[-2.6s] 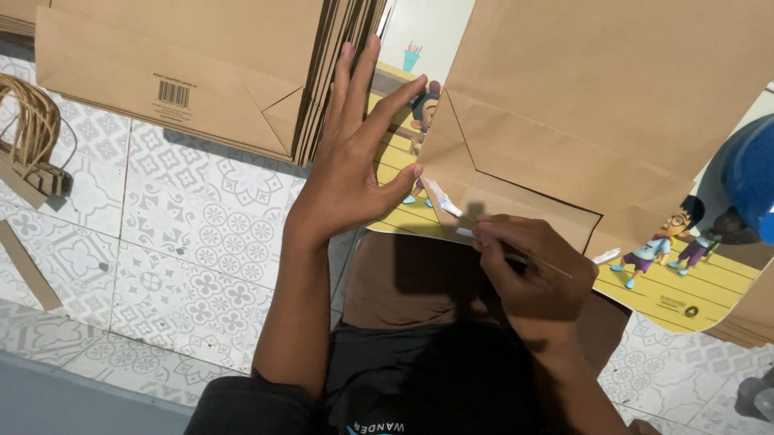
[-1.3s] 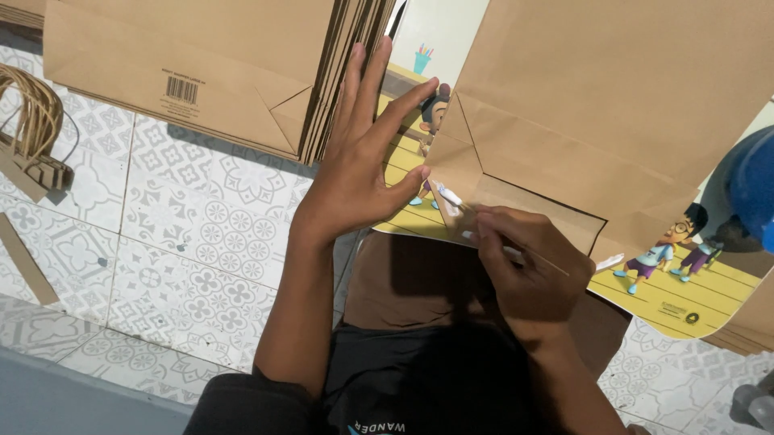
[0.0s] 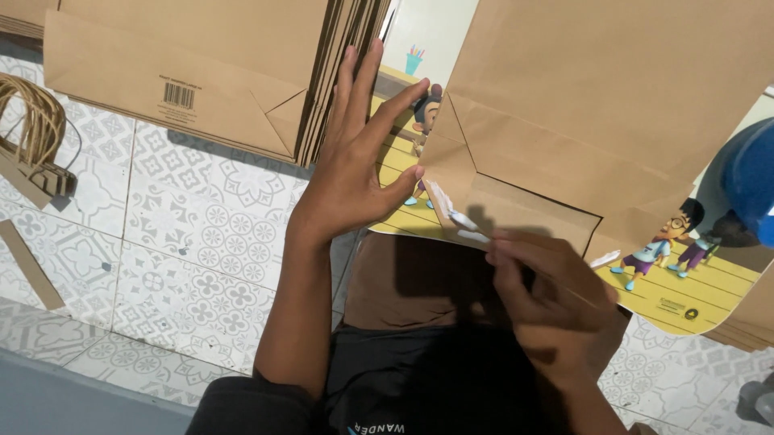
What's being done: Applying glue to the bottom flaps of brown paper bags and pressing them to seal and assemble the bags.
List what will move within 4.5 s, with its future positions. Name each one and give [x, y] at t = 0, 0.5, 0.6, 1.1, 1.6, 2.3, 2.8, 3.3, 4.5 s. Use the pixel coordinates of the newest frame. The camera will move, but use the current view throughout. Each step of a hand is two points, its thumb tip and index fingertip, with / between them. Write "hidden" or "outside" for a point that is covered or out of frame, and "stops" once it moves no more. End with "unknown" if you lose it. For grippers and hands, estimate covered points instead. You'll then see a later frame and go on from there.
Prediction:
wooden glue stick with white tip: [518, 255] [726, 304] outside outside outside outside [716, 275] [522, 218] [505, 219]
left hand: [419, 171]/[426, 87] [421, 163]/[422, 86] [425, 162]/[422, 87] [421, 160]/[423, 82] [433, 156]/[431, 77] [432, 155]/[430, 76] [430, 159]/[424, 80] [412, 163]/[421, 83] [409, 165]/[420, 85]
right hand: [494, 258]/[503, 242] [727, 336]/[747, 318] outside outside outside outside [750, 287]/[761, 290] [500, 216]/[506, 207] [481, 212]/[489, 202]

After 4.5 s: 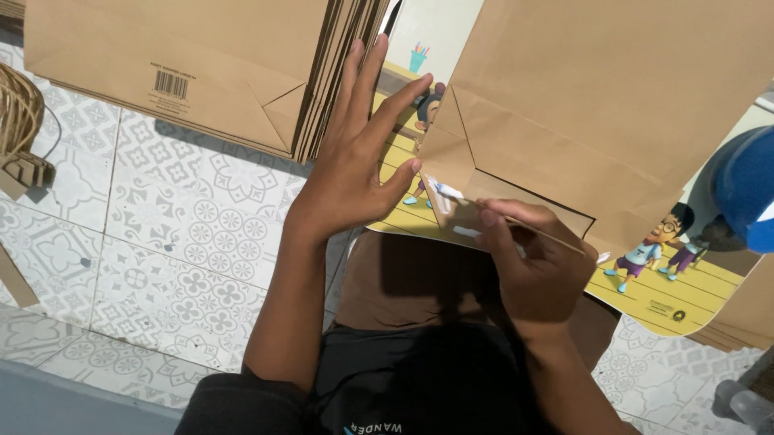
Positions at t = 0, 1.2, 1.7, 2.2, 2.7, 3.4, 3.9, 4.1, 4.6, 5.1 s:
wooden glue stick with white tip: [510, 219] [600, 268] [542, 274] [519, 266] [526, 271] [559, 289] [542, 276] [570, 287] [553, 282] [596, 311]
right hand: [487, 211]/[495, 202] [582, 267]/[593, 255] [518, 272]/[527, 257] [494, 262]/[503, 244] [504, 267]/[510, 251] [535, 288]/[545, 274] [516, 271]/[526, 255] [548, 279]/[554, 270] [529, 278]/[542, 262] [575, 299]/[586, 291]

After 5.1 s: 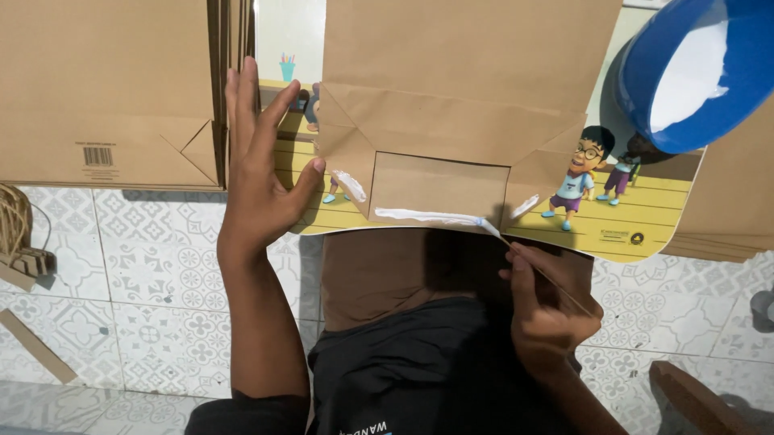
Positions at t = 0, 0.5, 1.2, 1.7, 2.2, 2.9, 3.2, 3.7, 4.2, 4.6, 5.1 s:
wooden glue stick with white tip: [537, 268] [524, 279] [508, 263] [516, 269] [518, 280] [509, 288] [501, 285] [504, 284] [502, 268] [452, 253] [496, 259]
right hand: [514, 261]/[523, 250] [505, 271]/[516, 257] [487, 257]/[497, 241] [496, 259]/[507, 244] [504, 272]/[515, 259] [497, 275]/[507, 267] [489, 270]/[498, 262] [491, 271]/[500, 260] [477, 264]/[484, 246] [429, 256]/[436, 233] [473, 256]/[482, 238]

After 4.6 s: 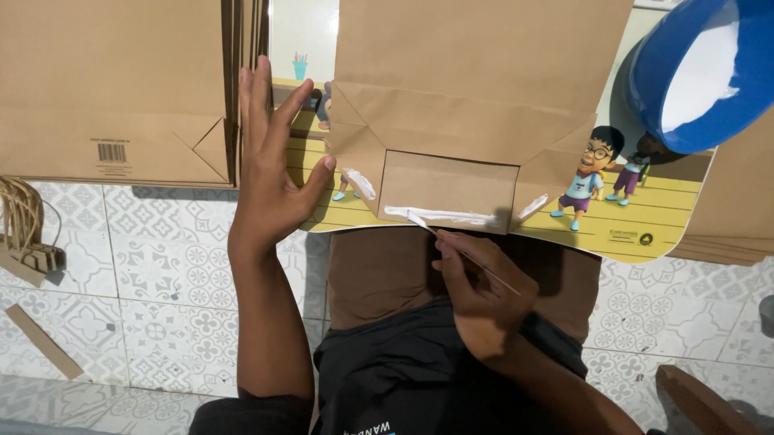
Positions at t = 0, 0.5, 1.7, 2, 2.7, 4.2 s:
wooden glue stick with white tip: [463, 253] [507, 259] [705, 156] [680, 160] [680, 169] [680, 169]
brown paper bag: [469, 103] [469, 103] [469, 103] [469, 103] [469, 103] [474, 85]
left hand: [334, 157]/[313, 86] [331, 156]/[312, 84] [334, 158]/[312, 87] [332, 159]/[313, 86] [332, 159]/[311, 88] [374, 195]/[314, 86]
right hand: [441, 254]/[448, 232] [485, 255]/[494, 237] [715, 179]/[710, 162] [681, 178]/[696, 149] [600, 336]/[627, 284] [526, 228]/[521, 213]

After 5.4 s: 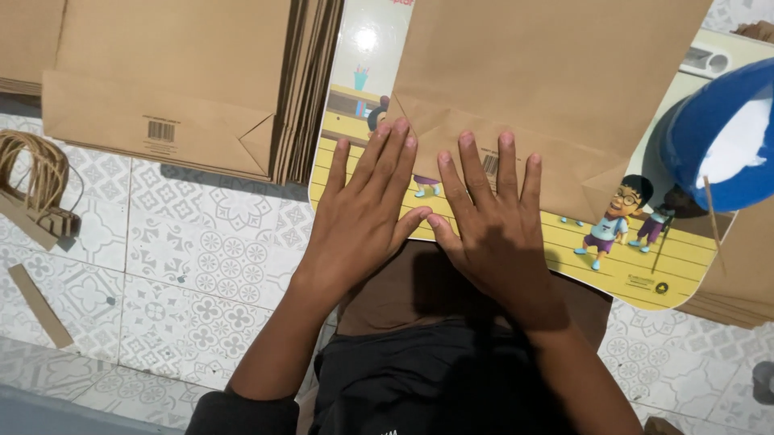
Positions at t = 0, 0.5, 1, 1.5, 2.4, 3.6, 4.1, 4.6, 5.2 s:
left hand: [431, 209]/[409, 137] [429, 211]/[416, 142] [418, 214]/[397, 146] [411, 224]/[387, 154] [458, 204]/[458, 135] [529, 221]/[531, 146] [537, 208]/[563, 156] [534, 215]/[583, 166] [562, 238]/[590, 175]
right hand: [428, 212]/[446, 152] [423, 214]/[433, 152] [417, 211]/[425, 144] [417, 211]/[430, 145] [474, 224]/[503, 157] [516, 235]/[570, 184] [526, 254]/[575, 206] [531, 266]/[581, 221] [530, 277]/[584, 232]

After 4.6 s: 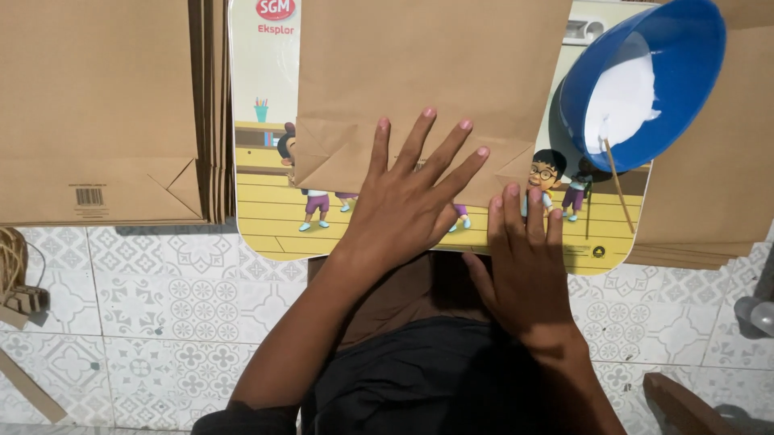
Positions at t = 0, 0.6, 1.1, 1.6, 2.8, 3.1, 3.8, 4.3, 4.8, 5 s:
left hand: [454, 203]/[482, 149] [480, 220]/[488, 156] [473, 215]/[483, 151] [476, 217]/[495, 163] [482, 225]/[486, 153] [470, 220]/[487, 153] [476, 224]/[483, 150] [460, 247]/[446, 150] [406, 220]/[364, 133] [407, 228]/[366, 139]
right hand: [466, 252]/[496, 200] [469, 262]/[504, 210] [441, 250]/[482, 187] [448, 259]/[489, 197] [443, 244]/[493, 172] [435, 218]/[502, 158] [419, 250]/[478, 184] [417, 255]/[469, 189] [395, 242]/[445, 163] [375, 247]/[422, 162]

